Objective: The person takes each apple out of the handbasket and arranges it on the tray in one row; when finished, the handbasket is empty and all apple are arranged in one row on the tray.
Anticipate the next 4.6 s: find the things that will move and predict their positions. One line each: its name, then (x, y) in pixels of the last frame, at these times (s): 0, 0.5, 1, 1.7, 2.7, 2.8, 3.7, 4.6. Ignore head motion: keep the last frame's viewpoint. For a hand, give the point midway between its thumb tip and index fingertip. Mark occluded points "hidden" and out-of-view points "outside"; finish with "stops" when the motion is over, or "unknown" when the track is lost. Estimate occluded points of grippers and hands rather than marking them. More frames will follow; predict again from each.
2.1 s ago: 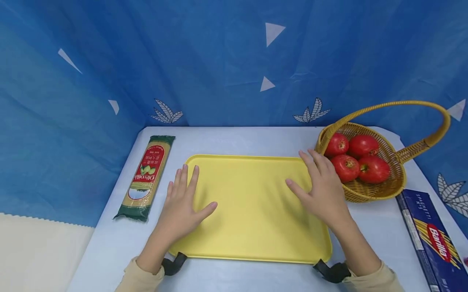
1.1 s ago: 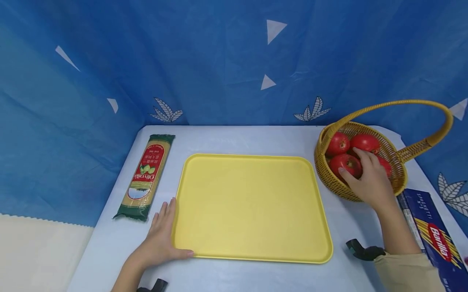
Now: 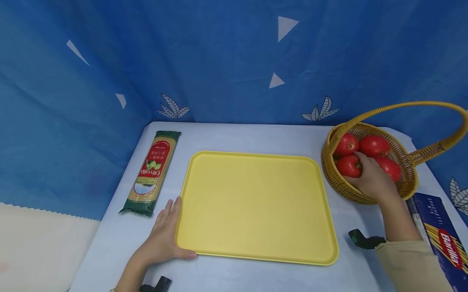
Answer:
red apple: (350, 166) (354, 165) (362, 163) (314, 156) (217, 167) (212, 168) (198, 173) (198, 173)
right hand: (349, 165) (353, 162) (359, 158) (308, 153) (209, 169) (205, 170) (191, 174) (195, 171)

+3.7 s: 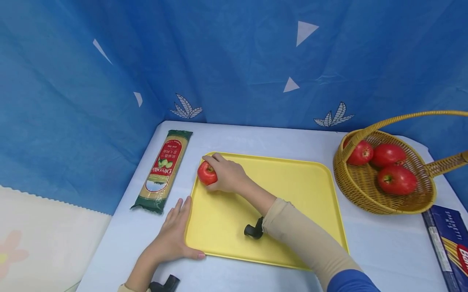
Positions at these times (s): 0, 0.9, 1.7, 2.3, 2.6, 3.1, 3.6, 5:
red apple: (397, 180) (397, 180) (397, 180) (397, 180) (397, 180) (394, 178) (392, 176) (302, 170)
right hand: (202, 174) (206, 171) (286, 178) (383, 172) (392, 177) (393, 179) (391, 176) (298, 170)

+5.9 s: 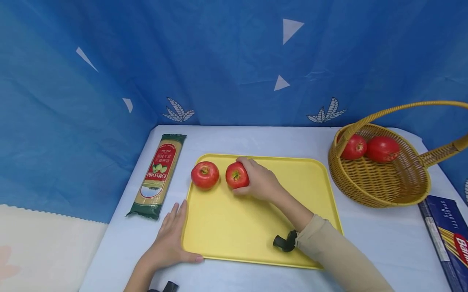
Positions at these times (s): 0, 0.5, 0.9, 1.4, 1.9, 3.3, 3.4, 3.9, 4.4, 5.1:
red apple: (354, 147) (354, 147) (354, 147) (354, 147) (354, 147) (350, 148) (349, 148) (350, 150) (351, 156) (364, 160)
right hand: (234, 176) (231, 177) (230, 179) (232, 178) (266, 175) (348, 145) (348, 146) (352, 152) (351, 158) (366, 161)

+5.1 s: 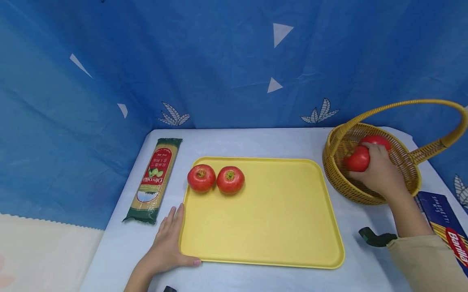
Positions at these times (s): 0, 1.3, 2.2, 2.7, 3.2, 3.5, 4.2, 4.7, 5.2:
red apple: (358, 159) (285, 170) (264, 177) (262, 179) stops
right hand: (359, 160) (283, 171) (261, 177) (260, 178) (260, 182) (259, 181) (277, 176) (348, 156) (363, 144)

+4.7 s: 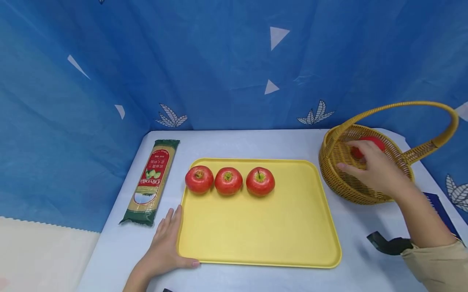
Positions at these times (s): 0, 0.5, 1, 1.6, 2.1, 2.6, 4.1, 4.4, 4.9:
red apple: (369, 147) (366, 148) (365, 148) (368, 155) (370, 160) (367, 165) (290, 180) (289, 181) (288, 183)
right hand: (343, 156) (358, 145) (364, 146) unknown

